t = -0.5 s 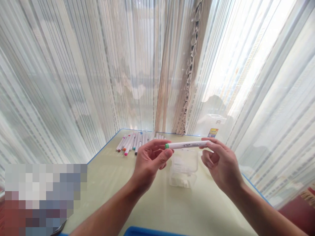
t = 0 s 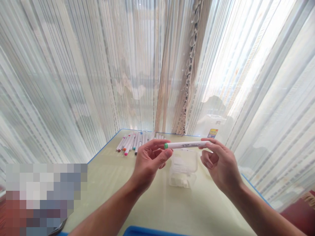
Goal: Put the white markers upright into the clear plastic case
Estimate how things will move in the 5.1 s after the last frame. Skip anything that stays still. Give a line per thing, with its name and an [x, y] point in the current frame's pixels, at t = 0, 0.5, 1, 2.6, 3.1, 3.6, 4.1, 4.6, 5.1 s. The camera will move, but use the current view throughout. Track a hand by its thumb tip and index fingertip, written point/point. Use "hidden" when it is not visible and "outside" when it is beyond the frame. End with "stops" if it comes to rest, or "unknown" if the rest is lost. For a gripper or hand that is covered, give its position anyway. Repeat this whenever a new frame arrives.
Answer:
white marker with bright green ends: [187, 145] [187, 145] [184, 148] [202, 153] [195, 160] [187, 163] [179, 166] [179, 161] [176, 161]
left hand: [173, 152]/[171, 144] [175, 154]/[171, 145] [165, 144]/[163, 143] [162, 144]/[165, 151] [170, 154]/[173, 148] [172, 158]/[177, 149] [172, 159]/[178, 150] [174, 158]/[177, 150] [175, 155]/[177, 151]
right hand: [205, 142]/[203, 141] [206, 142]/[203, 141] [200, 154]/[201, 151] [228, 140]/[225, 144] [202, 163]/[207, 161] unknown

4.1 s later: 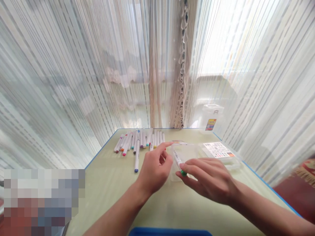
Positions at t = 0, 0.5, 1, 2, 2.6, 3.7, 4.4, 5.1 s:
white marker with bright green ends: [179, 162] [178, 157] [175, 157] [176, 154] [175, 155] stops
left hand: [171, 156]/[176, 145] [173, 154]/[176, 145] [173, 151]/[175, 146] [172, 149]/[172, 143] [174, 150]/[174, 144] [173, 149]/[174, 143] [173, 149]/[173, 145] [159, 142]/[161, 145]
right hand: [182, 174]/[180, 173] [179, 164]/[181, 160] [180, 164]/[178, 163] [179, 163]/[172, 157] [178, 162]/[172, 159] [183, 165]/[173, 157] [184, 166]/[175, 159] [203, 151]/[197, 150]

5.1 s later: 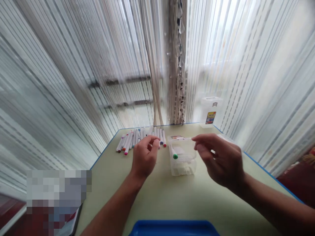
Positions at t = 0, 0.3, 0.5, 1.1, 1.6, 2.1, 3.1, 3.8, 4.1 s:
white marker with dark green ends: hidden [152, 144] [152, 144] [152, 143] [153, 122] [185, 139] [185, 145] [178, 142] [178, 142]
left hand: [157, 140]/[159, 142] [143, 139]/[145, 142] [144, 143]/[144, 144] [153, 150]/[150, 146] [146, 135]/[144, 133] [166, 146]/[169, 141] [168, 149]/[172, 152] [156, 146]/[163, 141] [159, 145]/[164, 142]
right hand: [198, 145]/[193, 144] [203, 137]/[199, 143] [201, 139]/[197, 148] [197, 146]/[194, 158] [198, 144]/[194, 151] [208, 139]/[202, 128] [210, 134]/[202, 140] [206, 134]/[196, 140] [205, 136]/[196, 141]

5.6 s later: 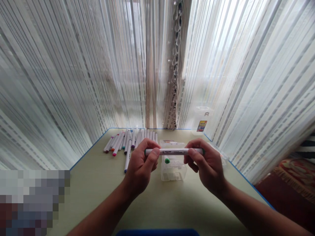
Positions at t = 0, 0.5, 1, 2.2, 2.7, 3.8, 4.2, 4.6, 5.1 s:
left hand: [159, 148]/[158, 154] [159, 152]/[159, 154] [160, 157]/[159, 154] [159, 157]/[159, 149] [159, 158]/[160, 154] [160, 158]/[160, 154] [158, 150]/[159, 154] stops
right hand: [189, 148]/[187, 153] [190, 151]/[187, 152] [190, 155]/[188, 152] [189, 154]/[186, 153] [190, 155]/[187, 153] [189, 153]/[185, 153] [189, 155]/[186, 153] [188, 156]/[185, 152] [189, 154]/[187, 154]

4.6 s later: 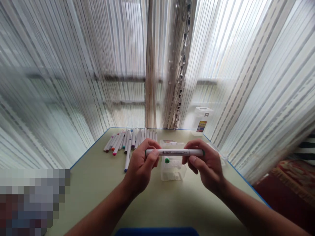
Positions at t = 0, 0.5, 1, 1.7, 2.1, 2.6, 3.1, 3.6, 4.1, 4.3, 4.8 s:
white marker with dark green ends: [174, 152] [175, 152] [176, 153] [175, 152] [174, 150] [173, 149] [172, 144] [171, 144] [172, 147] [172, 146] [173, 143]
left hand: [158, 148]/[159, 153] [158, 149]/[160, 153] [158, 150]/[160, 155] [157, 152]/[161, 154] [158, 147]/[159, 150] [157, 144]/[158, 149] [157, 142]/[157, 140] [156, 143]/[156, 141] [158, 143]/[156, 146] [158, 144]/[156, 146] [156, 144]/[157, 140]
right hand: [188, 156]/[186, 152] [189, 153]/[187, 153] [190, 151]/[187, 153] [192, 150]/[189, 152] [191, 146]/[187, 152] [190, 147]/[186, 148] [190, 145]/[187, 143] [189, 146]/[185, 142] [189, 144]/[186, 145] [188, 144]/[185, 145] [188, 145]/[185, 140]

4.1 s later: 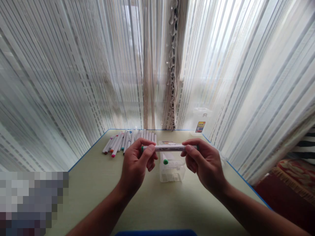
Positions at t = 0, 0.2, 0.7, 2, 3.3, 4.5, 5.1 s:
left hand: [156, 145]/[154, 148] [156, 146]/[154, 147] [154, 146]/[155, 142] [153, 145]/[154, 140] [152, 144]/[155, 143] [151, 143]/[153, 141] [149, 143]/[153, 141]

